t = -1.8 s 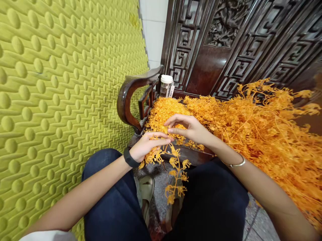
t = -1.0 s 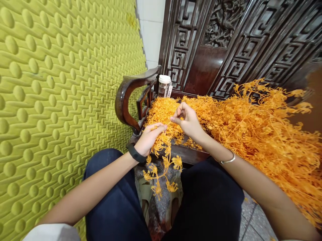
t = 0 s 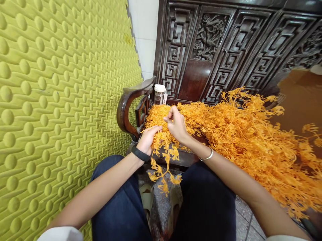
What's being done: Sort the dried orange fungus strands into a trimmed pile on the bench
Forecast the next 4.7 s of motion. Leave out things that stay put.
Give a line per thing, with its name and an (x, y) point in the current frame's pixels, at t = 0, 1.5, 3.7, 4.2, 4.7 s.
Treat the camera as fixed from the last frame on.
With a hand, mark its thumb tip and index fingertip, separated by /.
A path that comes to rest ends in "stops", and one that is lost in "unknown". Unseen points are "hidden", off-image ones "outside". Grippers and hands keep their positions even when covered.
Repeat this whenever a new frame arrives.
left hand: (164, 127)/(160, 133) (160, 138)/(162, 140) unknown
right hand: (167, 119)/(171, 118) (171, 119)/(171, 114) (128, 185)/(125, 170) (155, 144)/(145, 137) (165, 131)/(169, 133)

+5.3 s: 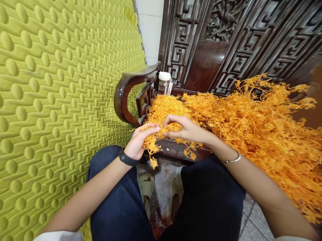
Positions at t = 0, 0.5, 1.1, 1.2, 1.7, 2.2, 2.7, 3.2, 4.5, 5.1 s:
branching orange fungus sprig: (162, 142) (164, 143) (165, 144) (164, 143) (170, 150) (167, 145) (164, 149) (155, 147) (152, 147) (151, 148)
left hand: (161, 128)/(159, 127) (166, 132)/(165, 134) (166, 131)/(166, 131) (166, 131)/(166, 130) (170, 138)/(176, 129) (168, 138)/(173, 125) (167, 138)/(168, 132) (163, 135)/(165, 134) (154, 131)/(156, 133) (156, 131)/(157, 134)
right hand: (163, 136)/(164, 130) (166, 129)/(169, 126) (166, 130)/(174, 126) (166, 129)/(174, 126) (184, 104)/(187, 103) (181, 111)/(181, 104) (169, 142)/(173, 138) (168, 141)/(175, 141) (181, 106)/(183, 113) (166, 130)/(164, 126)

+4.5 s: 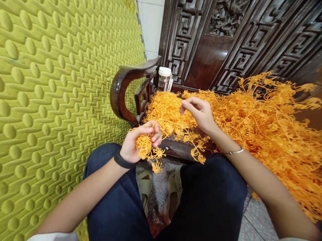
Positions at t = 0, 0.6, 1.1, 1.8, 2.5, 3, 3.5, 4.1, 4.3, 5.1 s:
branching orange fungus sprig: (152, 147) (150, 148) (160, 148) (164, 151) (163, 145) (168, 159) (162, 180) (142, 178) (163, 178) (166, 146)
left hand: (154, 130)/(156, 133) (156, 130)/(157, 134) (164, 131)/(164, 120) (161, 132)/(164, 121) (167, 137)/(163, 131) (165, 137)/(164, 138) (171, 139)/(162, 150) (161, 132)/(156, 145) (166, 136)/(165, 138) (157, 125)/(164, 120)
right hand: (183, 104)/(185, 111) (166, 129)/(165, 124) (171, 125)/(165, 126) (167, 136)/(166, 130) (168, 129)/(164, 125) (170, 132)/(165, 132) (166, 135)/(169, 135) (187, 106)/(189, 109) (193, 100)/(193, 98) (186, 119)/(186, 120)

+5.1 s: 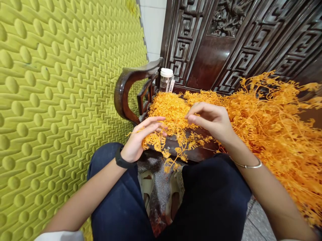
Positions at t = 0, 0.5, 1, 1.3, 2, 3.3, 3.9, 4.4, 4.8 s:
branching orange fungus sprig: (167, 145) (166, 150) (159, 149) (158, 151) (168, 157) (162, 169) (162, 155) stops
left hand: (159, 124)/(165, 119) (156, 125)/(171, 121) (149, 118)/(162, 117) (159, 127)/(165, 124) (177, 147)/(172, 149) (169, 139)/(173, 152) (162, 131)/(168, 141) (157, 129)/(170, 135) (166, 138)/(167, 137)
right hand: (187, 119)/(187, 120) (168, 150)/(163, 136) (167, 153)/(161, 141) (166, 150)/(159, 148) (170, 141)/(174, 139) (189, 108)/(189, 99) (163, 166)/(159, 148) (164, 151)/(161, 144) (171, 144)/(170, 142)

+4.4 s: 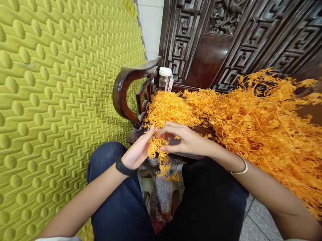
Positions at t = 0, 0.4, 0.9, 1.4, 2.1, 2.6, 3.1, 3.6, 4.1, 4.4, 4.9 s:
branching orange fungus sprig: (159, 153) (162, 153) (158, 153) (160, 160) (158, 159) (165, 153) (162, 157) (160, 159) (156, 164) (159, 159) (158, 162)
left hand: (156, 126)/(169, 133) (164, 136)/(166, 134) (165, 134)/(168, 142) (168, 140)/(166, 148) (162, 132)/(167, 139) (167, 140)/(166, 133) (170, 146)/(169, 137) (170, 139)/(167, 142) (169, 138)/(162, 150) (167, 135)/(168, 145) (170, 142)/(166, 151)
right hand: (162, 148)/(160, 142) (169, 141)/(168, 139) (167, 138)/(169, 134) (166, 133)/(162, 135) (185, 110)/(184, 109) (174, 125)/(172, 129) (169, 141)/(171, 138) (169, 130)/(173, 129) (176, 123)/(179, 122) (167, 144)/(168, 141) (173, 138)/(174, 136)

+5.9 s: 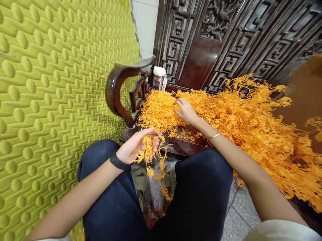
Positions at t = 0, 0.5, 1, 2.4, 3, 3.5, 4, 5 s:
branching orange fungus sprig: (152, 153) (151, 153) (149, 160) (159, 150) (149, 152) (151, 150) (156, 143) (145, 162)
left hand: (155, 128)/(161, 135) (150, 124)/(155, 137) (160, 132)/(155, 153) (156, 153)/(163, 125) (158, 140)/(160, 141) (158, 128)/(154, 135) (151, 116)/(151, 122) (147, 131)/(148, 139)
right hand: (173, 110)/(172, 106) (154, 139)/(153, 135) (167, 119)/(169, 124) (166, 144)/(164, 145) (162, 132)/(162, 133) (164, 119)/(165, 121) (159, 108)/(157, 109) (192, 101)/(192, 102)

